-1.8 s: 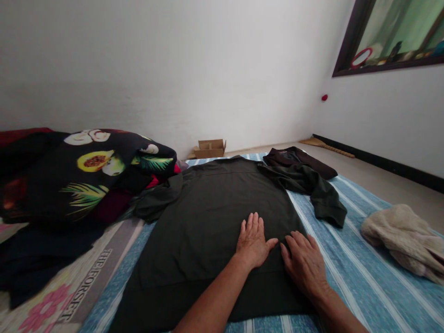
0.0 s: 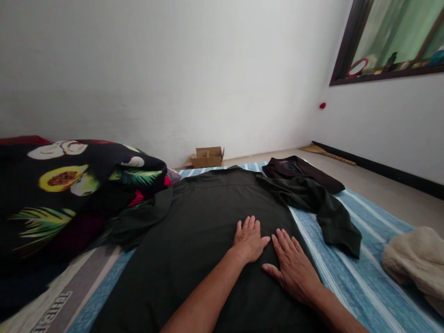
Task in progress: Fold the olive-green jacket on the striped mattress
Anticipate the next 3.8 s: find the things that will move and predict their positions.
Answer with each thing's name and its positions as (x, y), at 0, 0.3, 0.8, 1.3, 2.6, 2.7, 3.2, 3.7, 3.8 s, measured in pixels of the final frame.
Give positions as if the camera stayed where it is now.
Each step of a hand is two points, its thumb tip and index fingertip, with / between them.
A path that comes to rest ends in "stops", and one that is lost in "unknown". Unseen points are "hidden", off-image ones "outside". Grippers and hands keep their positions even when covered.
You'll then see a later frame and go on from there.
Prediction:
left hand: (268, 234)/(260, 221) (266, 215)/(260, 207) (269, 217)/(259, 205) (269, 218)/(259, 206) unknown
right hand: (263, 265)/(272, 237) (263, 264)/(272, 238) (270, 240)/(270, 231) (266, 204)/(264, 204) (269, 196)/(268, 201) (274, 189)/(273, 195) (346, 188)/(350, 179) (267, 229)/(273, 215) (265, 236)/(274, 218)

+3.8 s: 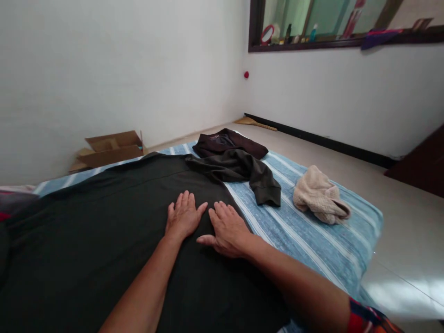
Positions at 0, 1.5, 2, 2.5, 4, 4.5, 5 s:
right hand: (197, 239)/(209, 210) (209, 246)/(220, 211) (209, 245)/(220, 211) (209, 245)/(220, 214) (209, 249)/(218, 214) stops

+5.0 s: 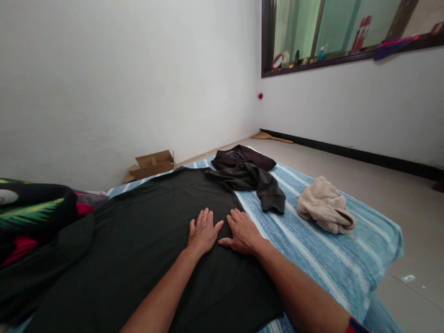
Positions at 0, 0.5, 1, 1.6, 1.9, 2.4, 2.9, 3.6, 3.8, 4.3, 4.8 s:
left hand: (221, 221)/(211, 212) (216, 205)/(208, 200) (218, 201)/(209, 196) (181, 208)/(173, 204) stops
right hand: (217, 242)/(227, 216) (217, 245)/(226, 219) (220, 247)/(227, 223) (191, 207)/(192, 202) (195, 189)/(201, 188) (196, 188)/(202, 185) (191, 189)/(198, 185) (185, 196)/(194, 188) stops

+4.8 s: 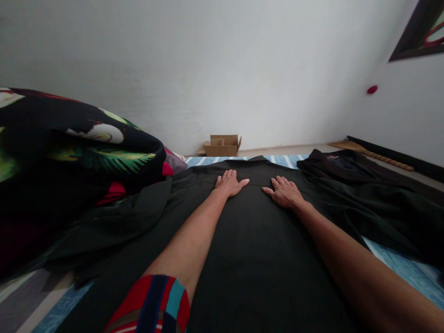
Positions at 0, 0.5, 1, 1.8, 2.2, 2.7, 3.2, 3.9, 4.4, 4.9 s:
left hand: (249, 178)/(234, 171) (242, 176)/(232, 171) (265, 216)/(252, 199) outside/(263, 318) unknown
right hand: (263, 188)/(270, 181) (263, 187)/(271, 180) (266, 206)/(274, 191) outside/(295, 291) unknown

